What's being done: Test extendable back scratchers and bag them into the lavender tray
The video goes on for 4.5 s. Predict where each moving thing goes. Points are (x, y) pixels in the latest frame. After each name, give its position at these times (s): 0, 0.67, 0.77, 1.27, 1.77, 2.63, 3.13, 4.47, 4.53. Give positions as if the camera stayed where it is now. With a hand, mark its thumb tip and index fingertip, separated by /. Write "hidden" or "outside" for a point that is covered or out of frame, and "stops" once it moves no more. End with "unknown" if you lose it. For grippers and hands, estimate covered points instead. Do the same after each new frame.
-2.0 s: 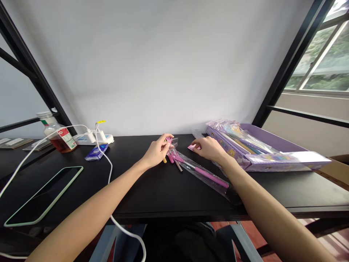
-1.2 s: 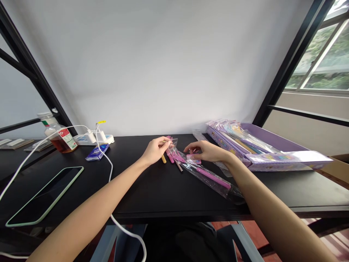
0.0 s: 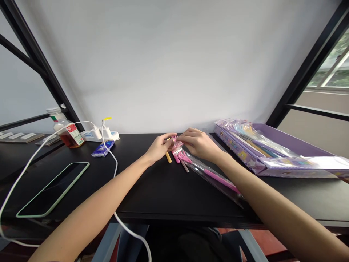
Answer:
pink back scratcher in clear sleeve: (207, 172) (207, 172) (208, 172) (208, 173) (207, 166) (182, 153) (244, 112) (266, 135) (260, 135)
small pink label card: (177, 144) (176, 148) (177, 147) (176, 145) (173, 135) (153, 123) (214, 84) hidden hidden
left hand: (177, 137)/(178, 135) (173, 137)/(174, 133) (173, 135)/(176, 134) (180, 146)/(177, 139) (179, 139)/(174, 133) (161, 126)/(152, 128) (211, 139)/(209, 130) (224, 135)/(222, 138) (215, 134)/(215, 137)
right hand: (185, 141)/(175, 142) (184, 147)/(174, 144) (185, 145)/(177, 142) (183, 149)/(185, 149) (187, 157)/(200, 159) (185, 158)/(185, 161) (243, 122)/(250, 130) (250, 120)/(244, 122) (243, 119)/(237, 121)

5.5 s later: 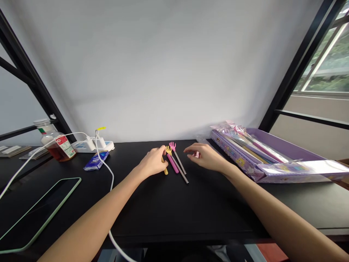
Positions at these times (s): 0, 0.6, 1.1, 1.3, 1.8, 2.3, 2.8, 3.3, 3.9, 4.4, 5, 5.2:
yellow claw on telescopic metal rod: (178, 166) (178, 165) (183, 160) (192, 141) (207, 136) (208, 143) (207, 148) (194, 141) (193, 157) (191, 156) (187, 158) (187, 158)
yellow back scratcher handle: (165, 169) (158, 163) (161, 163) (167, 155) (170, 154) (170, 153) (174, 156) (165, 148) (168, 151) (169, 154) (170, 159) (170, 159)
left hand: (163, 163)/(165, 158) (161, 164)/(164, 155) (169, 165)/(170, 155) (172, 161)/(174, 160) (178, 156)/(182, 157) (176, 155)/(179, 153) (180, 157)/(176, 163) (168, 150)/(171, 151) (169, 152)/(170, 152) (173, 156)/(174, 156) (176, 160)/(170, 167) (178, 161)/(172, 169)
right hand: (189, 155)/(184, 153) (180, 168)/(183, 169) (182, 166)/(180, 158) (189, 145)/(190, 145) (193, 140)/(196, 138) (195, 149)/(198, 148) (190, 153)/(195, 153) (212, 127)/(206, 135) (198, 160)/(198, 168) (193, 160)/(202, 166) (191, 159)/(201, 165) (190, 159)/(198, 165)

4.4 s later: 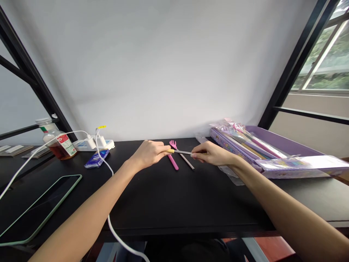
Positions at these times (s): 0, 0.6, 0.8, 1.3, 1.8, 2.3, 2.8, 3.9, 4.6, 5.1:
yellow claw on telescopic metal rod: (189, 153) (186, 154) (185, 155) (188, 148) (190, 150) (188, 151) (187, 153) (192, 153) (187, 145) (210, 134)
left hand: (172, 153)/(173, 153) (174, 157)/(169, 163) (176, 157)/(171, 165) (169, 151)/(169, 152) (169, 148)/(165, 154) (172, 150)/(163, 158) (173, 151)/(161, 160) (178, 154)/(173, 159) (172, 148)/(173, 148) (159, 148)/(153, 154)
right hand: (192, 157)/(201, 162) (189, 156)/(200, 162) (188, 155)/(196, 162) (188, 150)/(192, 154) (193, 153)/(200, 159) (190, 153)/(197, 159) (190, 155)/(198, 160) (192, 155)/(200, 160) (188, 145)/(189, 146) (253, 116)/(251, 123)

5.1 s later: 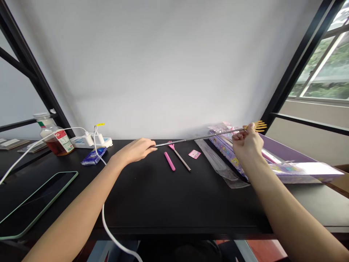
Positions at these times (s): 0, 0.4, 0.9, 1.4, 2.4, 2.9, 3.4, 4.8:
yellow claw on telescopic metal rod: (207, 136) (212, 138) (191, 140) (200, 135) (202, 134) (192, 136) (178, 137) (178, 143)
yellow back scratcher handle: hidden hidden (137, 149) hidden hidden hidden hidden (171, 177)
clear plastic sleeve: (219, 164) (219, 164) (219, 164) (219, 164) (219, 164) (219, 164) (219, 164) (190, 180)
left hand: (157, 148)/(150, 154) (147, 147)/(141, 152) (172, 146)/(169, 151) (140, 151)/(139, 151) (142, 147)/(141, 149) (168, 145)/(163, 152) (178, 147)/(171, 155) (181, 147)/(187, 147)
right hand: (250, 121)/(247, 127) (278, 121)/(276, 128) (197, 138)/(200, 142) (254, 116)/(254, 128) (250, 117)/(253, 128) (209, 127)/(212, 134) (208, 126)/(201, 138) (174, 163)/(175, 163)

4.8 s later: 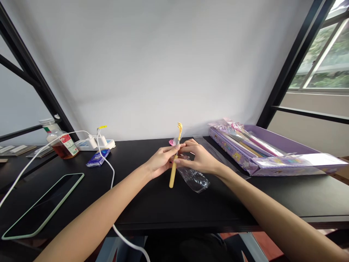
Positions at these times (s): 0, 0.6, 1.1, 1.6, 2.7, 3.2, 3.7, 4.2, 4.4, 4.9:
yellow claw on telescopic metal rod: (178, 141) (182, 133) (179, 154) (179, 151) (171, 142) (164, 138) (151, 131) (152, 128) (154, 128) (156, 130)
yellow back scratcher handle: (173, 174) (198, 158) (197, 157) (196, 154) (189, 151) (181, 147) (175, 144) (173, 146) stops
clear plastic sleeve: (192, 176) (172, 155) (140, 137) (142, 146) (154, 135) (157, 135) (154, 134) (158, 135) (159, 135) (161, 137)
left hand: (182, 145)/(188, 144) (171, 147)/(170, 141) (164, 144)/(165, 137) (168, 144)/(166, 137) (166, 135)/(163, 124) (178, 142)/(179, 137) (173, 139)/(174, 135) (173, 140)/(174, 134) (177, 145)/(177, 136) (176, 145)/(176, 134)
right hand: (175, 161)/(177, 160) (188, 141)/(187, 151) (192, 161)/(191, 158) (190, 158)/(190, 156) (184, 153)/(186, 151) (183, 149)/(191, 145) (183, 153)/(183, 151) (182, 156)/(183, 154) (181, 156)/(187, 152) (182, 163)/(184, 160)

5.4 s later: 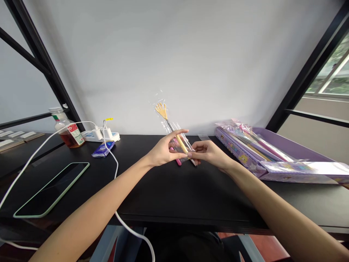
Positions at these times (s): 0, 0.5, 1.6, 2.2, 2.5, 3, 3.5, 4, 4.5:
yellow claw on telescopic metal rod: (167, 122) (190, 145) (197, 177) stops
yellow back scratcher handle: (182, 146) (191, 177) (224, 209) stops
clear plastic sleeve: (172, 129) (190, 152) (209, 193) (211, 196) (211, 194) (211, 194) (212, 195) (212, 198) (215, 199)
small pink label card: hidden hidden (200, 151) (197, 152) (197, 153) (199, 146) (189, 147) (185, 151) (185, 153)
left hand: (188, 156)/(190, 132) (188, 185)/(202, 173) (177, 147)/(179, 143) (180, 155)/(183, 150) (180, 149)/(182, 146) (181, 151)/(184, 149) (185, 155)/(186, 145) (190, 157)/(189, 146) (186, 157)/(186, 144)
right hand: (188, 155)/(192, 157) (197, 135)/(193, 142) (198, 146)/(199, 150) (201, 155)/(195, 151) (197, 154)/(193, 151) (198, 149)/(196, 149) (194, 145)/(188, 143) (192, 149)/(185, 149) (190, 151)/(183, 151)

